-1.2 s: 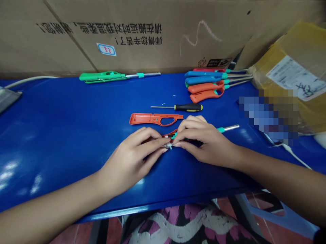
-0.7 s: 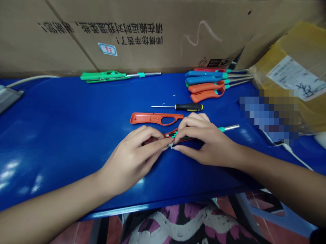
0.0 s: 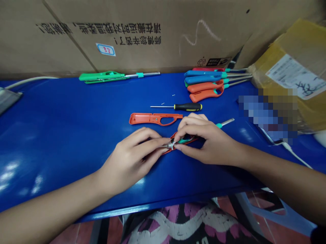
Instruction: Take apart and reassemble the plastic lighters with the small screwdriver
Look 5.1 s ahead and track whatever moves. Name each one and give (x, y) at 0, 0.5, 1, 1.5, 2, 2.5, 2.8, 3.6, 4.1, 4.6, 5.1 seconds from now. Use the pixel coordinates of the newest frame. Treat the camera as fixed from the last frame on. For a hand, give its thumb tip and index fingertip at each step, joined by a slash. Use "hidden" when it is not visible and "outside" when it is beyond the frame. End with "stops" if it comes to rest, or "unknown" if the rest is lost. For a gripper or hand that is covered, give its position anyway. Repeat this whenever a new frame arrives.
orange lighter body with metal nozzle: (181, 141) (177, 141) (175, 141) (178, 143) (179, 143) (175, 145) (176, 144) (177, 139) (174, 142) (183, 136) (183, 136)
left hand: (165, 151)/(173, 141) (164, 150)/(172, 141) (165, 150)/(174, 141) (168, 155)/(173, 143) (166, 154)/(173, 147) (167, 154)/(166, 146) (163, 149)/(167, 144) (164, 148)/(166, 139) (164, 150)/(171, 140) (153, 158)/(165, 145) (151, 162)/(167, 146)
right hand: (178, 145)/(177, 145) (176, 144)/(177, 147) (175, 142)/(178, 146) (175, 149)/(171, 143) (175, 148)/(170, 144) (172, 149)/(168, 146) (173, 149)/(168, 146) (174, 140)/(169, 139) (173, 143)/(169, 143) (178, 136)/(174, 128) (180, 132)/(178, 126)

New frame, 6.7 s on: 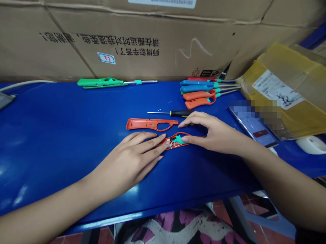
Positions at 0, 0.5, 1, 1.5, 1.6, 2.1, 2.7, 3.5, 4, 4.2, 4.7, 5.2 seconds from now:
orange lighter body with metal nozzle: (178, 140) (173, 140) (169, 148) (169, 149) (168, 147) (166, 146) (170, 143) stops
orange lighter cover shell: (152, 124) (152, 124) (152, 124) (152, 124) (152, 124) (152, 124) (152, 124) (153, 123) (154, 124) (155, 124) (157, 124) (165, 134)
left hand: (160, 158)/(171, 144) (152, 154)/(163, 145) (166, 155)/(168, 143) (166, 155)/(167, 145) (166, 153)/(167, 143) (154, 149)/(166, 139) (153, 152)/(168, 149) (147, 139)/(157, 135) (143, 140)/(155, 131) (141, 131)/(150, 122) (143, 129)/(139, 124) (147, 147)/(151, 135)
right hand: (182, 139)/(179, 129) (183, 137)/(182, 135) (177, 151)/(176, 145) (172, 153)/(171, 148) (172, 151)/(170, 146) (182, 140)/(181, 137) (178, 143)/(182, 139) (185, 138)/(184, 132) (185, 139)/(184, 132) (184, 134)/(182, 128) (181, 129)/(182, 122) (183, 133)/(184, 130)

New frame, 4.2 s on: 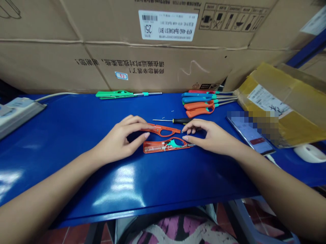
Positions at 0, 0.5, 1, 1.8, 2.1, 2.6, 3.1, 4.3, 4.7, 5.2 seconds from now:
orange lighter cover shell: (159, 129) (161, 130) (167, 138) (167, 143) (167, 144) (168, 145) (169, 142) (163, 143) (167, 146) (167, 142)
left hand: (148, 135)/(155, 128) (149, 134)/(146, 129) (153, 149)/(156, 138) (152, 152)/(156, 143) (152, 152)/(157, 143) (155, 154)/(155, 145) (156, 152)/(158, 141) (162, 137)/(166, 142) (162, 156)/(167, 143) (157, 150)/(162, 140)
right hand: (184, 138)/(183, 134) (181, 134)/(183, 129) (183, 138)/(184, 135) (185, 147)/(187, 143) (186, 148)/(189, 146) (187, 147)/(191, 145) (186, 145)/(191, 143) (173, 156)/(167, 140) (176, 151)/(171, 143) (186, 143)/(181, 139)

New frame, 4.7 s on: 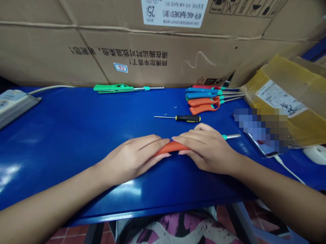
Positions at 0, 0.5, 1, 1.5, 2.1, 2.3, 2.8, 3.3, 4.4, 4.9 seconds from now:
orange lighter body with metal nozzle: (173, 148) (174, 142) (175, 140) (176, 139) (180, 142) (182, 141) (181, 143) (179, 143) (178, 141) (178, 141)
orange lighter cover shell: (170, 145) (170, 140) (170, 140) (174, 137) (176, 140) hidden hidden hidden hidden hidden
black and yellow screwdriver: (182, 118) (182, 118) (182, 118) (182, 118) (182, 118) (181, 117) (185, 117) (193, 116) (193, 116) (210, 117)
tiny silver screw: (166, 115) (166, 115) (166, 115) (166, 115) (166, 115) (166, 115) hidden hidden (165, 112) (165, 126)
left hand: (165, 157)/(171, 143) (160, 150)/(165, 139) (162, 137)/(160, 150) (160, 139)/(161, 133) (166, 144)/(174, 138) (163, 142)/(171, 136) (164, 147)/(171, 140) (164, 153)/(169, 140) (163, 151)/(168, 140) (166, 151)/(167, 134)
right hand: (181, 150)/(175, 142) (191, 143)/(185, 137) (192, 139)/(195, 141) (196, 139)/(196, 137) (180, 143)/(181, 142) (190, 127)/(183, 120) (193, 120)/(190, 116) (199, 116)/(196, 111) (197, 119)/(194, 113) (221, 110)/(215, 111)

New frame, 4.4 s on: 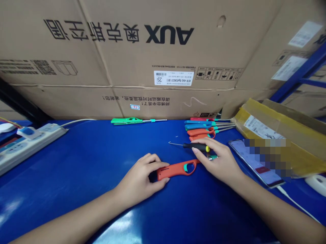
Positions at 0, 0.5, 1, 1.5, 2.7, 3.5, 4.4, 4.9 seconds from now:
black and yellow screwdriver: (193, 146) (206, 147) (203, 155) (203, 155) (180, 147) (181, 154) (181, 158) (180, 158)
tiny silver screw: (169, 142) (170, 154) (166, 167) (166, 168) (154, 178) (154, 181) stops
left hand: (168, 178)/(172, 167) (170, 178)/(171, 162) (167, 170)/(171, 167) (166, 169)/(169, 170) (167, 185)/(168, 169) (169, 186)/(170, 172) stops
right hand: (195, 149)/(193, 143) (212, 142)/(208, 143) (208, 147)/(204, 149) (207, 148)/(204, 150) (172, 140)/(177, 140) (174, 147)/(176, 149) (173, 153)/(174, 153) (171, 157)/(173, 153)

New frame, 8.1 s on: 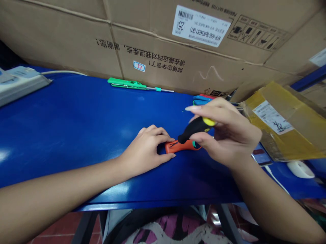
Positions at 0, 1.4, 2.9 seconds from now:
right hand: (195, 136)/(191, 108) (190, 135)/(187, 105) (197, 133)/(181, 110)

